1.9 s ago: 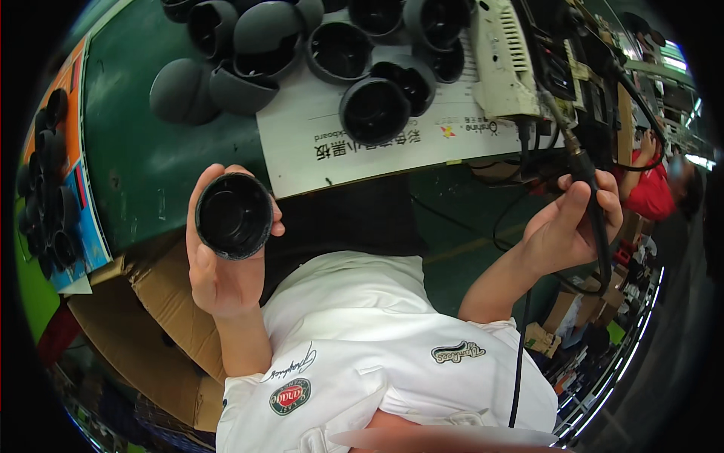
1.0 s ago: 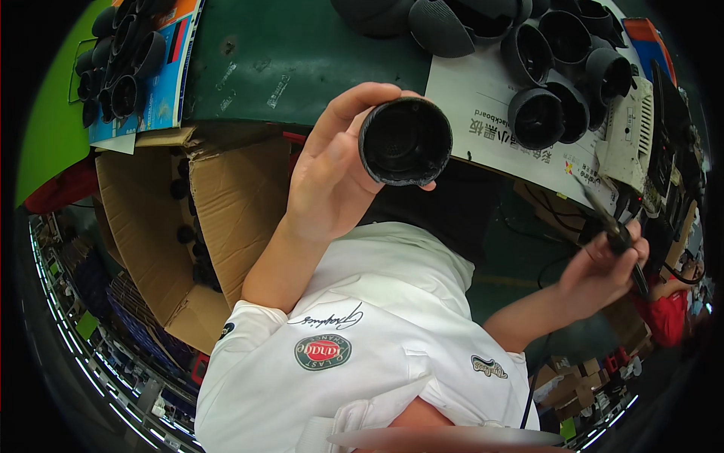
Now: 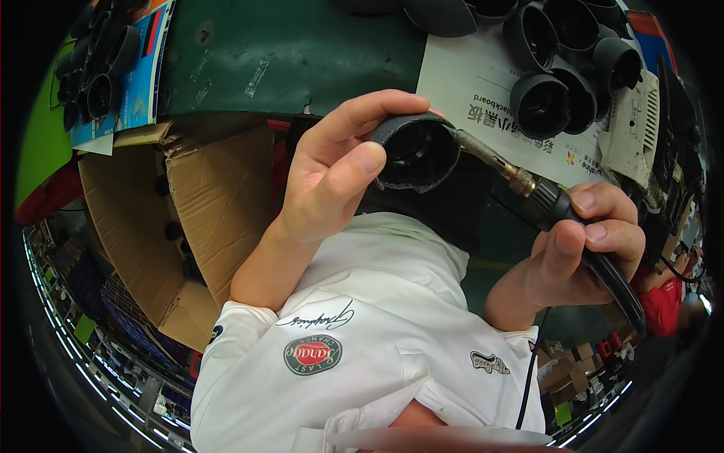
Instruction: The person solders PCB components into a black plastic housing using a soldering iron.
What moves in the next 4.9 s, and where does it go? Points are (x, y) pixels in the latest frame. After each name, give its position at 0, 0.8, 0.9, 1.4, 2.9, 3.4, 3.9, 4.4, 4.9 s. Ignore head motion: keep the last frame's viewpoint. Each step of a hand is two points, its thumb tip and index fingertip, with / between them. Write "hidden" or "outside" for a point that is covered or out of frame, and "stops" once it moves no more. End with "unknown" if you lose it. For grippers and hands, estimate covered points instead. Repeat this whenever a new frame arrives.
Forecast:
soldering iron with black handle: (545, 200) (544, 198) (539, 196) (556, 224) (544, 194) (540, 194) (540, 201) (540, 207) (568, 219)
black dome-shaped plastic housing: (414, 152) (417, 153) (414, 150) (410, 144) (409, 141) (408, 144) (404, 142) (401, 141) (329, 88)
left hand: (376, 150)/(417, 94) (378, 148)/(418, 96) (375, 149)/(415, 93) (360, 144)/(401, 73) (376, 152)/(389, 88) (370, 149)/(394, 84) (364, 145)/(389, 81) (355, 140)/(383, 80) (259, 108)/outside
right hand: (541, 227)/(595, 234) (552, 224)/(589, 229) (541, 218)/(586, 228) (571, 250)/(601, 246) (535, 219)/(586, 227) (540, 212)/(581, 220) unknown

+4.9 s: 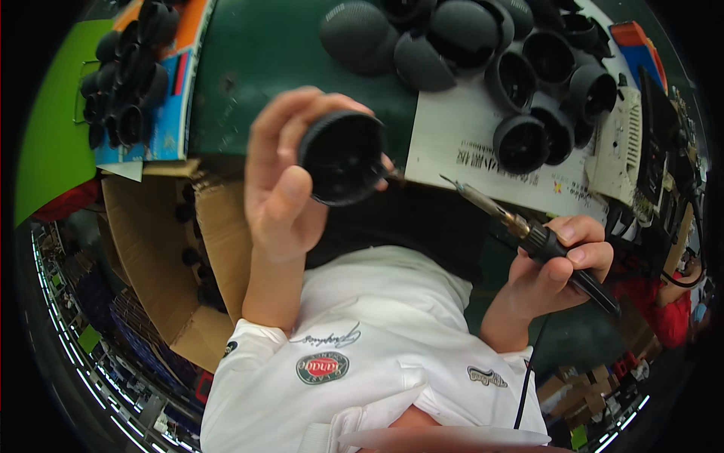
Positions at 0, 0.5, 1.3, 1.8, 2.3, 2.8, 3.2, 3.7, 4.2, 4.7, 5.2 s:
soldering iron with black handle: (541, 241) (602, 242) (634, 256) (618, 260) (546, 227) (548, 220) (549, 244) (521, 223) (516, 215) (511, 213) (511, 233)
black dome-shaped plastic housing: (340, 156) outside outside hidden hidden hidden hidden hidden hidden hidden hidden
black dome-shaped plastic housing: (352, 34) (352, 34) (352, 34) (356, 38) (322, 117) (318, 129) (401, 182) (409, 180) (409, 179) (408, 180) (404, 177)
left hand: (291, 168)/(301, 75) outside outside (370, 47)/(334, 2) (332, 129)/(317, 78) (323, 137)/(294, 87) (352, 159)/(394, 127) (369, 161)/(401, 131) (371, 162)/(402, 132) (368, 161)/(400, 134) (364, 164)/(397, 129)
right hand: (551, 274)/(570, 250) (600, 262)/(613, 267) (639, 266)/(646, 279) (631, 287)/(628, 276) (566, 242)/(573, 227) (572, 229)/(574, 213) (566, 272)/(577, 243) (506, 250)/(557, 244) (506, 235)/(555, 234) (508, 230)/(552, 232) (499, 255)/(548, 253)

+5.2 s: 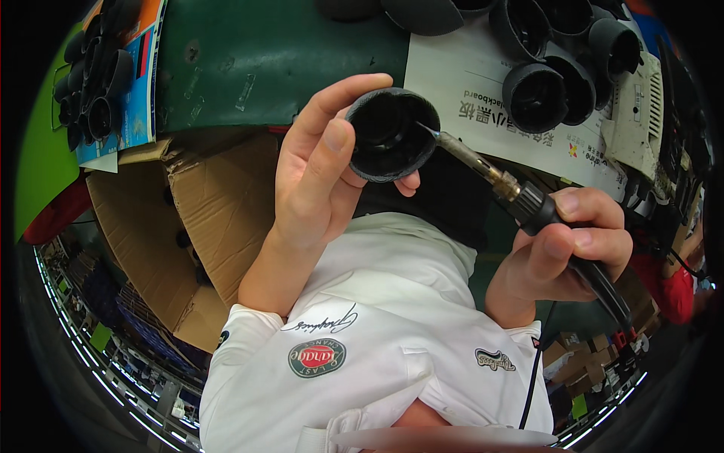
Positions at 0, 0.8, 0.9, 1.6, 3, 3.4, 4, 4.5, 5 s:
soldering iron with black handle: (531, 206) (527, 186) (527, 185) (523, 185) (546, 218) (538, 220) (651, 246) (657, 244) (600, 250)
black dome-shaped plastic housing: (393, 134) (394, 136) (394, 136) (391, 136) (352, 151) (349, 152) (337, 151) (366, 139) (400, 133)
left hand: (339, 120)/(383, 76) (339, 121)/(385, 79) (339, 121)/(385, 80) (337, 123)/(381, 78) (364, 124)/(372, 106) (353, 130)/(366, 104) (306, 130)/(341, 91) (338, 124)/(373, 81) (357, 125)/(396, 67)
right hand: (516, 233)/(574, 234) (521, 214)/(576, 219) (521, 212)/(576, 219) (519, 201)/(568, 210) (577, 252)/(578, 231) (568, 256)/(571, 232) (651, 276)/(653, 276) (649, 246)/(654, 273) (604, 297)/(618, 267)

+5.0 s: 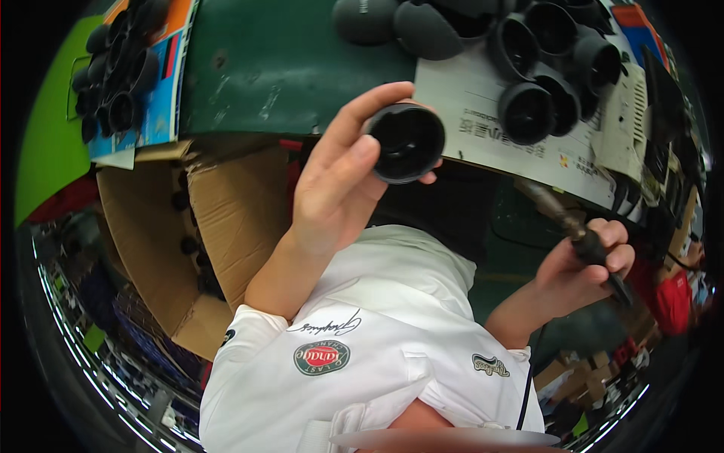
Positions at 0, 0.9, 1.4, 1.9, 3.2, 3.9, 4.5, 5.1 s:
soldering iron with black handle: (588, 245) (510, 190) (512, 189) (565, 208) (589, 235) (545, 213) (523, 195) (521, 194)
black dome-shaped plastic housing: (404, 143) (402, 146) (392, 143) (382, 141) (397, 146) (404, 149) stops
right hand: (595, 286)/(607, 260) (491, 226)/(549, 224) (496, 221)/(550, 224) (571, 235)/(597, 238) (609, 264)/(608, 248) (547, 251)/(581, 231) (506, 226)/(561, 224) (514, 215)/(559, 217)

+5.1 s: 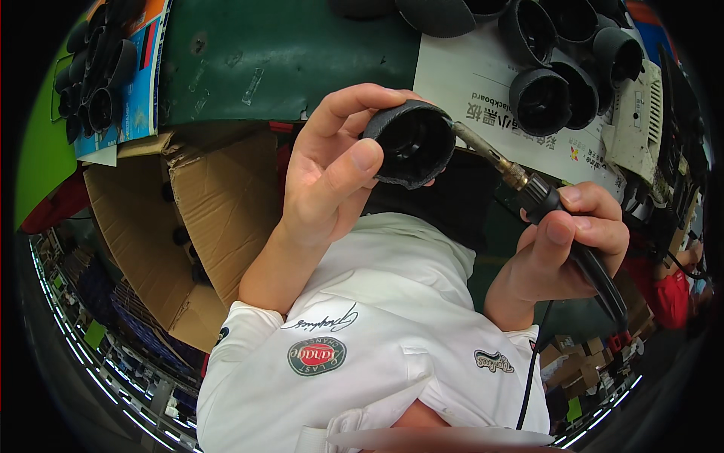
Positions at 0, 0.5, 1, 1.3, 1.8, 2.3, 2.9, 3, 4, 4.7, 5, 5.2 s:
soldering iron with black handle: (537, 196) (527, 196) (568, 221) (553, 217) (541, 200) (534, 197) (532, 197) (531, 198) (527, 201) (545, 214) stops
black dome-shaped plastic housing: (409, 144) (405, 141) (401, 125) (406, 139) (406, 140) (405, 142) (404, 144) (405, 144) (398, 139) (364, 153) (358, 156) (354, 160)
left hand: (368, 145)/(393, 84) (363, 148)/(389, 81) (379, 175)/(391, 70) (377, 156)/(375, 86) (385, 164)/(377, 94) (379, 161)/(376, 92) (375, 167)/(375, 96) (375, 167)/(373, 97) (361, 163)/(363, 91) (381, 132)/(380, 95) (383, 135)/(377, 110) (377, 141)/(369, 120)
right hand: (530, 220)/(576, 224) (531, 220)/(571, 226) (591, 259)/(601, 233) (567, 244)/(589, 231) (532, 228)/(580, 231) (538, 216)/(573, 223) (544, 214)/(569, 219) (538, 214)/(570, 224) (526, 221)/(568, 228) (570, 246)/(579, 219) (573, 240)/(579, 218) (576, 241)/(581, 219)

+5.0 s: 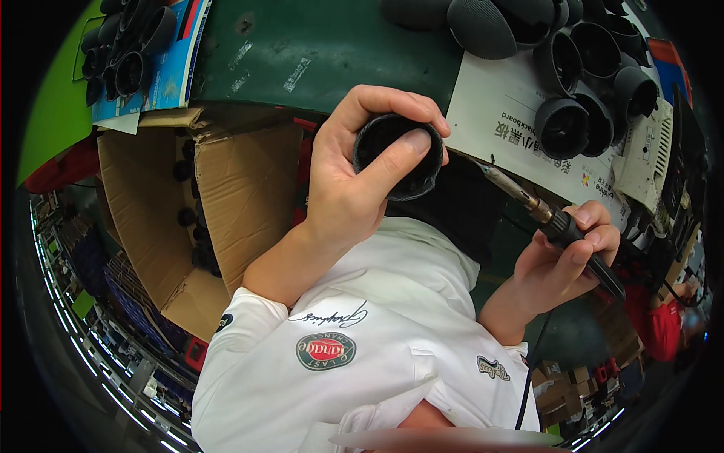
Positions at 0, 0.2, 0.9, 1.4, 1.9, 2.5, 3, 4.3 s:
soldering iron with black handle: (560, 229) (561, 229) (516, 221) (513, 211) (548, 249) (568, 242) (604, 232) (583, 218)
black dome-shaped plastic housing: (398, 155) (394, 158) (399, 157) (402, 158) outside hidden hidden hidden
black dome-shaped plastic housing: (415, 9) (415, 9) (415, 9) (415, 9) (415, 9) (415, 9) (415, 9) (379, 69)
left hand: (423, 139)/(422, 115) (417, 144)/(414, 123) (343, 110)/(419, 113) (344, 114)/(423, 117) outside unknown
right hand: (582, 253)/(586, 236) (584, 254)/(588, 236) (491, 253)/(550, 253) (489, 237)/(546, 242) (559, 275)/(573, 259) (587, 258)/(587, 250) (607, 252)/(613, 248) (607, 235)/(605, 220)

